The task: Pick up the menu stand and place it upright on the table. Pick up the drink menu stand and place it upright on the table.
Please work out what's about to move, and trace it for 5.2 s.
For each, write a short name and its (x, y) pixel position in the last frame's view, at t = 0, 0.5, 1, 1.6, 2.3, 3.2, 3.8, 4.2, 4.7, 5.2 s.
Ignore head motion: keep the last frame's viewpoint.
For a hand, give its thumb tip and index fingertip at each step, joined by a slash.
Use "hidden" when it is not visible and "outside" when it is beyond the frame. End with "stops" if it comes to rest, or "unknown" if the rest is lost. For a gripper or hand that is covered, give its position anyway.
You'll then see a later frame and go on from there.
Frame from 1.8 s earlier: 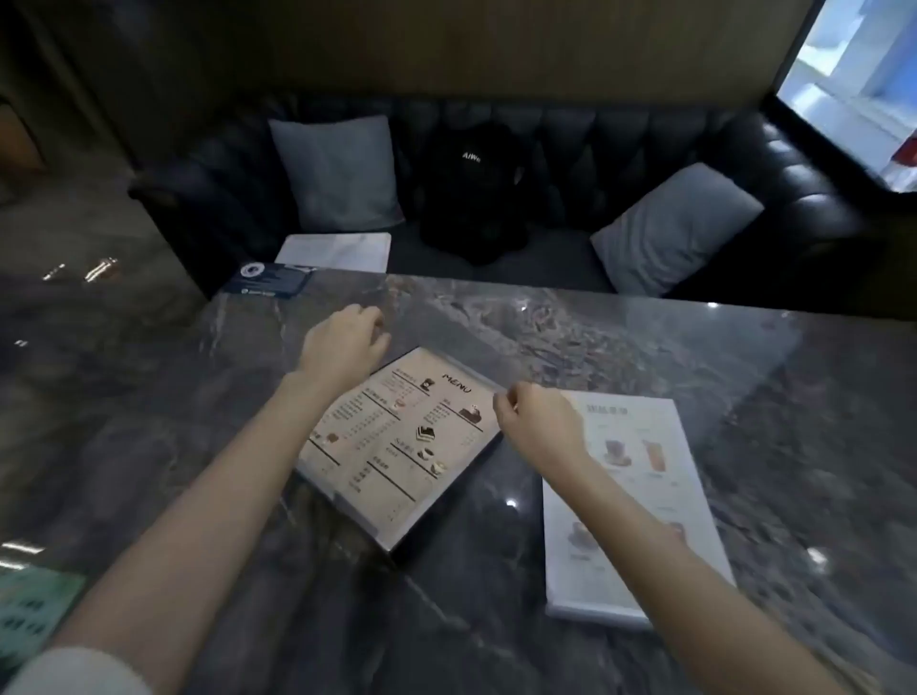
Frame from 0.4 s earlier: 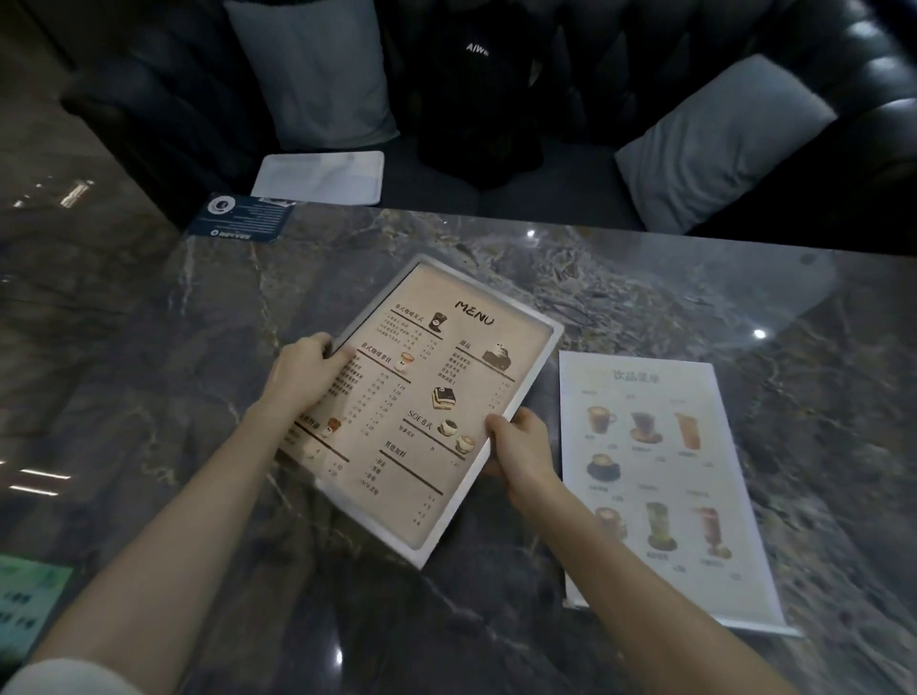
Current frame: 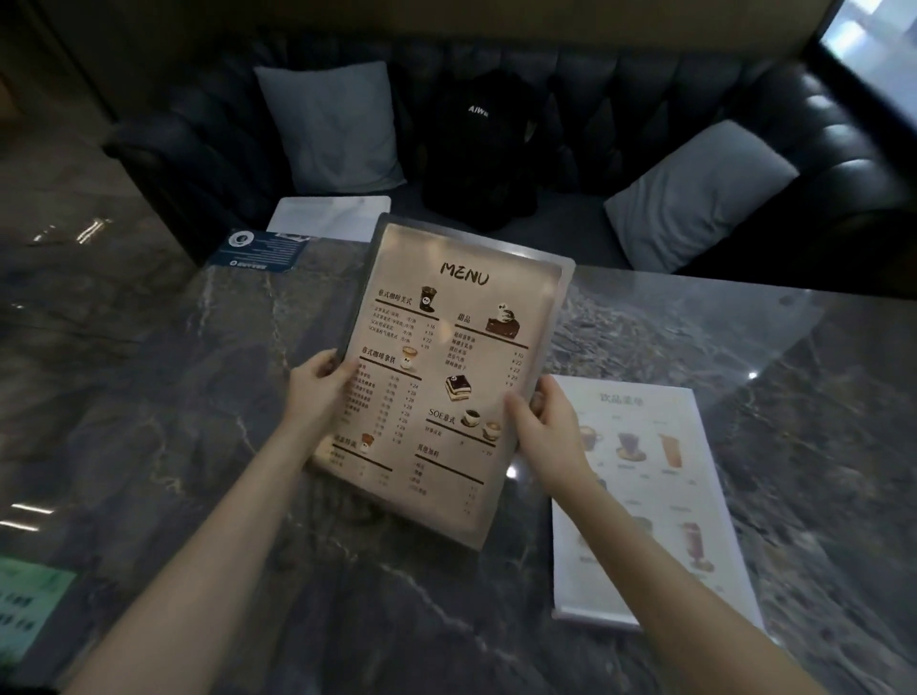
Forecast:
brown framed menu stand: (440, 377) (442, 389) (431, 413) (430, 409) (408, 399) stops
white drink menu stand: (643, 494) (643, 494) (643, 494) (643, 494) (649, 504) (688, 472) outside outside outside outside
left hand: (357, 358)/(364, 365) (351, 393)/(357, 379) (344, 420)/(349, 405) (360, 439)/(333, 412) (571, 543)/(551, 540) (609, 493)/(588, 484) (820, 462)/(809, 459) outside outside outside
right hand: (509, 389)/(509, 382) (517, 420)/(517, 413) (512, 442)/(515, 440) (510, 457)/(517, 451) (723, 565)/(735, 518) (743, 593)/(757, 550) outside outside outside outside

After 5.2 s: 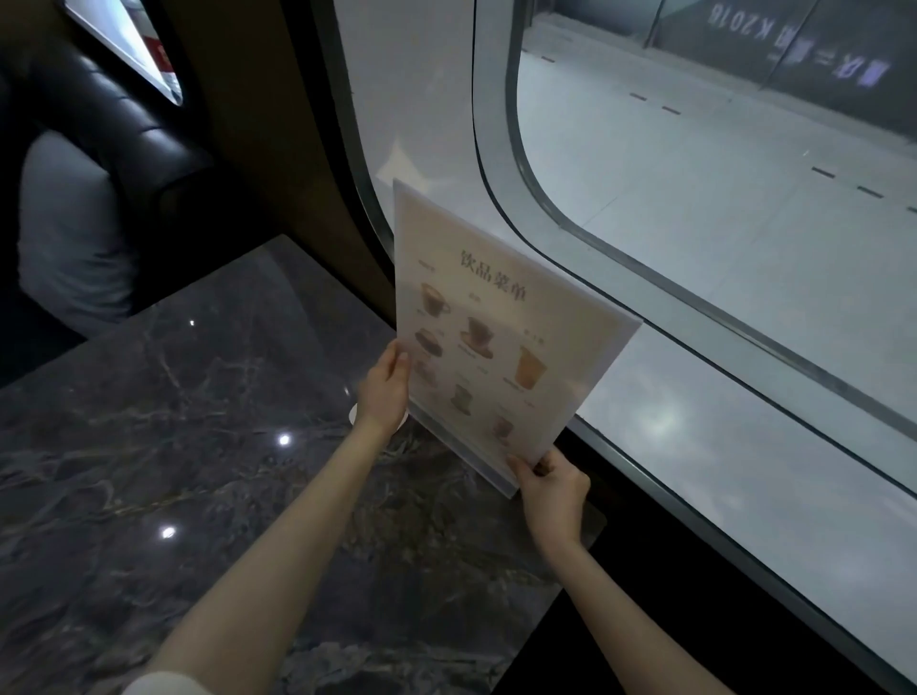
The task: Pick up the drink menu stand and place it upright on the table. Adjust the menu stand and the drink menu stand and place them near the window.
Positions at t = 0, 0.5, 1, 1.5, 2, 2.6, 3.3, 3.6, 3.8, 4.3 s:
white drink menu stand: (483, 353) (472, 348) (471, 343) (475, 335) (472, 333) (496, 354) stops
left hand: (404, 351)/(395, 337) (413, 355)/(401, 334) (418, 353)/(400, 330) (418, 390)/(401, 366) (290, 493)/(283, 471) outside unknown
right hand: (512, 458)/(515, 453) (507, 455)/(515, 450) (509, 454)/(514, 443) (504, 473)/(529, 461) (383, 512)/(410, 473) outside outside outside outside outside

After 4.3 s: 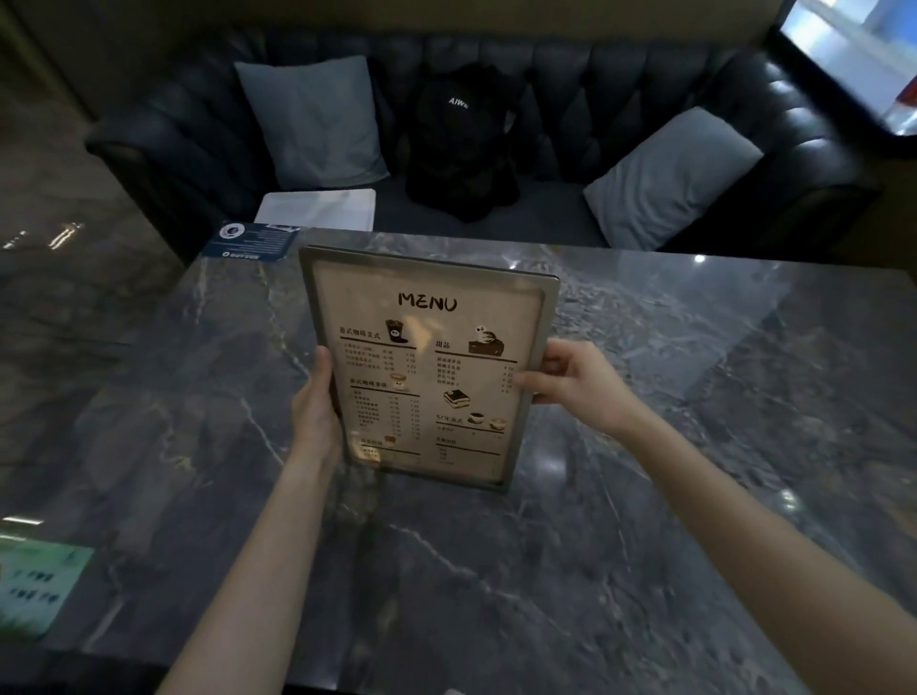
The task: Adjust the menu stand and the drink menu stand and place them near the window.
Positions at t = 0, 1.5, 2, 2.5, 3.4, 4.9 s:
brown framed menu stand: (427, 373) outside outside outside outside outside
left hand: (330, 346)/(361, 358) outside/(915, 294) outside outside outside outside
right hand: (515, 377)/(502, 354) outside outside outside outside outside

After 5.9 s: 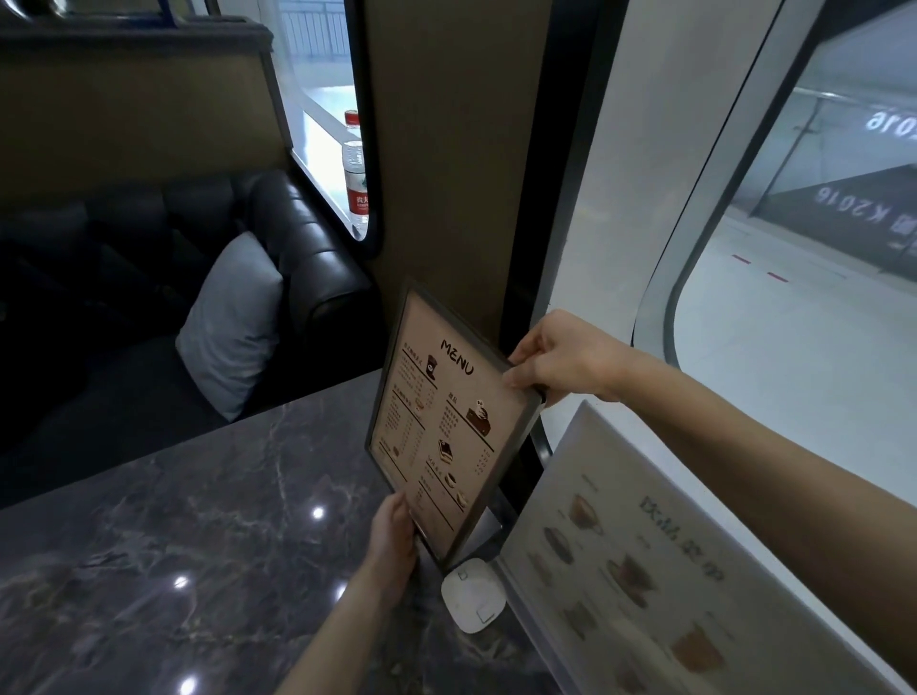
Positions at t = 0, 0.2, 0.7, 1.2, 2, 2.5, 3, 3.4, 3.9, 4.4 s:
brown framed menu stand: (443, 426) (456, 422) (472, 418) stops
white drink menu stand: (638, 580) (638, 580) (638, 580) (638, 580) (636, 600) (613, 593) (608, 583) (608, 580) (608, 584) outside
left hand: (411, 492)/(437, 488) (425, 489)/(451, 489) (439, 485)/(464, 481) (445, 490)/(469, 491) (561, 661)/(532, 596) (538, 678)/(511, 610) (539, 666)/(512, 601) (534, 667)/(512, 603) (530, 659)/(510, 599) (391, 558)/(406, 585)
right hand: (499, 374)/(500, 380) (515, 370)/(518, 377) (532, 368)/(533, 375) (529, 368)/(533, 373) (644, 474)/(650, 483) (636, 463)/(653, 476) (629, 450)/(646, 464) (632, 454)/(651, 471) (627, 455)/(623, 446) (629, 399)/(606, 359)

